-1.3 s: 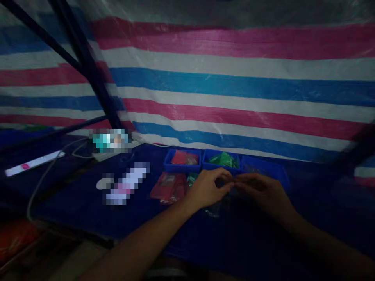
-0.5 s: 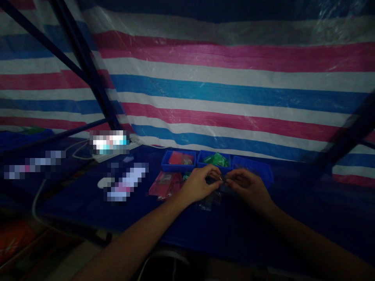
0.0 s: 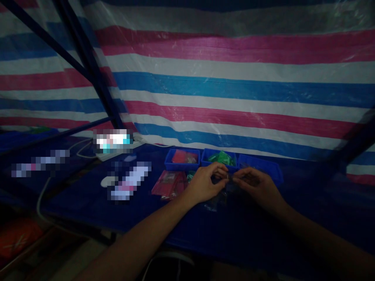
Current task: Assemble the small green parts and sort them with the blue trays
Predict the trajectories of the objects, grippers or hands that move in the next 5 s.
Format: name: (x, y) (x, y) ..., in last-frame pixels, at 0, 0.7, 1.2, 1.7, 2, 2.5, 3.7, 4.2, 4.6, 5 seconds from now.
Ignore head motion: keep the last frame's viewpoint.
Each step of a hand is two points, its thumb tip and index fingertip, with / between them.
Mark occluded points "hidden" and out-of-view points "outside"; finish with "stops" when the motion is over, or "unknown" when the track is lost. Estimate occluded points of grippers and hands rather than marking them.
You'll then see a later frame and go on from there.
small clear plastic bag: (230, 180) (233, 180) (231, 186) (232, 182) (232, 182) (233, 181) (235, 181) (233, 179) (234, 175) (247, 162)
left hand: (228, 183)/(230, 173) (231, 179)/(233, 176) (231, 178)/(232, 180) (230, 184)/(229, 177) (230, 183)/(227, 175) (232, 182)/(227, 173) (239, 188)/(241, 178) (232, 178)/(236, 177) (229, 176)/(233, 177) (227, 175)/(228, 165)
right hand: (235, 181)/(236, 178) (237, 180)/(240, 175) (236, 187)/(231, 184) (236, 184)/(233, 175) (235, 183)/(234, 174) (236, 181)/(237, 175) (238, 181)/(238, 174) (238, 182)/(236, 175) (238, 180)/(238, 173) (254, 166)/(251, 165)

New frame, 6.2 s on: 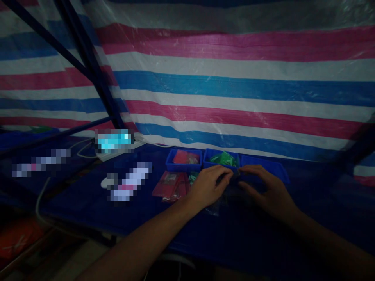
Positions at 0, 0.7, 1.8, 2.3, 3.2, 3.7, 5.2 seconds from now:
left hand: (231, 177)/(235, 178) (234, 183)/(237, 178) (238, 182)/(236, 180) (234, 179)/(236, 180) (231, 177)/(230, 175) (234, 182)/(229, 170) (229, 176)/(237, 174)
right hand: (242, 184)/(240, 172) (241, 183)/(241, 174) (243, 182)/(238, 178) (243, 177)/(244, 169) (241, 184)/(237, 182) (240, 183)/(238, 173) (238, 192)/(232, 182)

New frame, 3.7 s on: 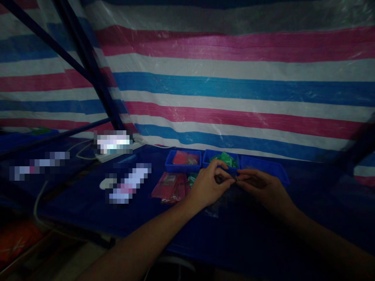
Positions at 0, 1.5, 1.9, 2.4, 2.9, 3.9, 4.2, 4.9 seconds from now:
small clear plastic bag: (236, 180) (232, 185) (233, 183) (236, 181) (251, 168) hidden hidden hidden
small clear plastic bag: hidden hidden hidden hidden hidden (239, 195) (239, 185) (237, 184)
left hand: (234, 183)/(229, 171) (229, 177)/(236, 175) (233, 187)/(232, 180) (235, 182)/(229, 174) (233, 177)/(233, 167) (234, 198)/(239, 195) (235, 184)/(239, 180) (234, 187)/(240, 175)
right hand: (239, 185)/(238, 174) (238, 193)/(232, 183) (240, 186)/(237, 178) (239, 186)/(238, 179) (256, 170)/(253, 166) (248, 178)/(245, 175) (244, 186)/(240, 174) (240, 187)/(237, 181)

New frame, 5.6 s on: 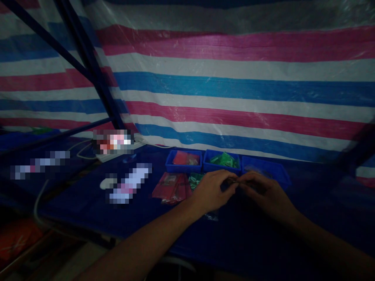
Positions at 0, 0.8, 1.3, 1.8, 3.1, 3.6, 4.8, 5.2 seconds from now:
left hand: (238, 187)/(241, 182) (237, 190)/(239, 185) (236, 191)/(238, 188) (236, 191)/(238, 189) (233, 182)/(236, 174) (235, 186)/(238, 176) (240, 185)/(242, 177) (235, 182)/(237, 182)
right hand: (242, 186)/(237, 183) (242, 188)/(240, 188) (242, 189)/(241, 191) (241, 189)/(240, 188) (243, 183)/(244, 175) (243, 182)/(243, 176) (244, 187)/(244, 182) (244, 185)/(244, 180)

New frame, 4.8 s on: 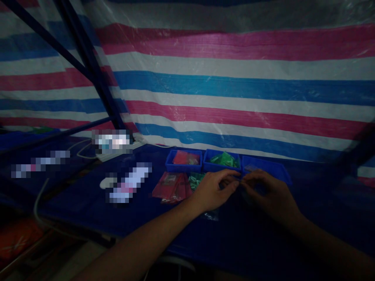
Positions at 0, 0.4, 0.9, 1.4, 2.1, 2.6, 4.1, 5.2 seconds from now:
left hand: (240, 185)/(242, 177) (235, 182)/(237, 182) (239, 188)/(239, 169) (237, 187)/(239, 169) (241, 185)/(242, 177) (232, 181)/(236, 182) (237, 183)/(243, 183) (232, 183)/(234, 180)
right hand: (245, 186)/(244, 182) (245, 185)/(244, 180) (243, 183)/(241, 175) (244, 182)/(244, 179) (244, 188)/(240, 184) (246, 180)/(246, 178) (243, 182)/(242, 174) (238, 203)/(227, 189)

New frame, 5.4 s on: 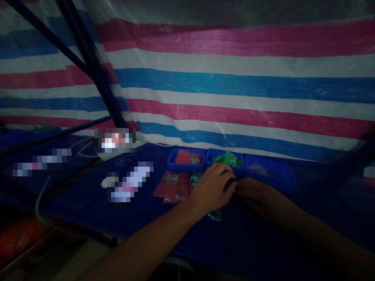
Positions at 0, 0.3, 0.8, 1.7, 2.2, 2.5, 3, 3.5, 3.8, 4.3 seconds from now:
small clear plastic bag: hidden hidden hidden (237, 190) (240, 190) (242, 188) (242, 188) (245, 192) (246, 192) (241, 188)
left hand: (236, 184)/(238, 180) (236, 185)/(237, 181) (237, 186)/(238, 182) (232, 187)/(241, 178) (241, 198)/(247, 180) (239, 188)/(243, 182) (240, 191)/(241, 186) (244, 200)/(246, 193) (245, 199)/(248, 194) (239, 193)/(241, 189)
right hand: (244, 199)/(228, 197) (243, 199)/(235, 196) (244, 204)/(238, 203) (244, 202)/(235, 201) (248, 190)/(243, 187) (246, 186)/(246, 180) (244, 191)/(243, 182) (245, 196)/(243, 188) (246, 195)/(243, 187) (245, 188)/(243, 182)

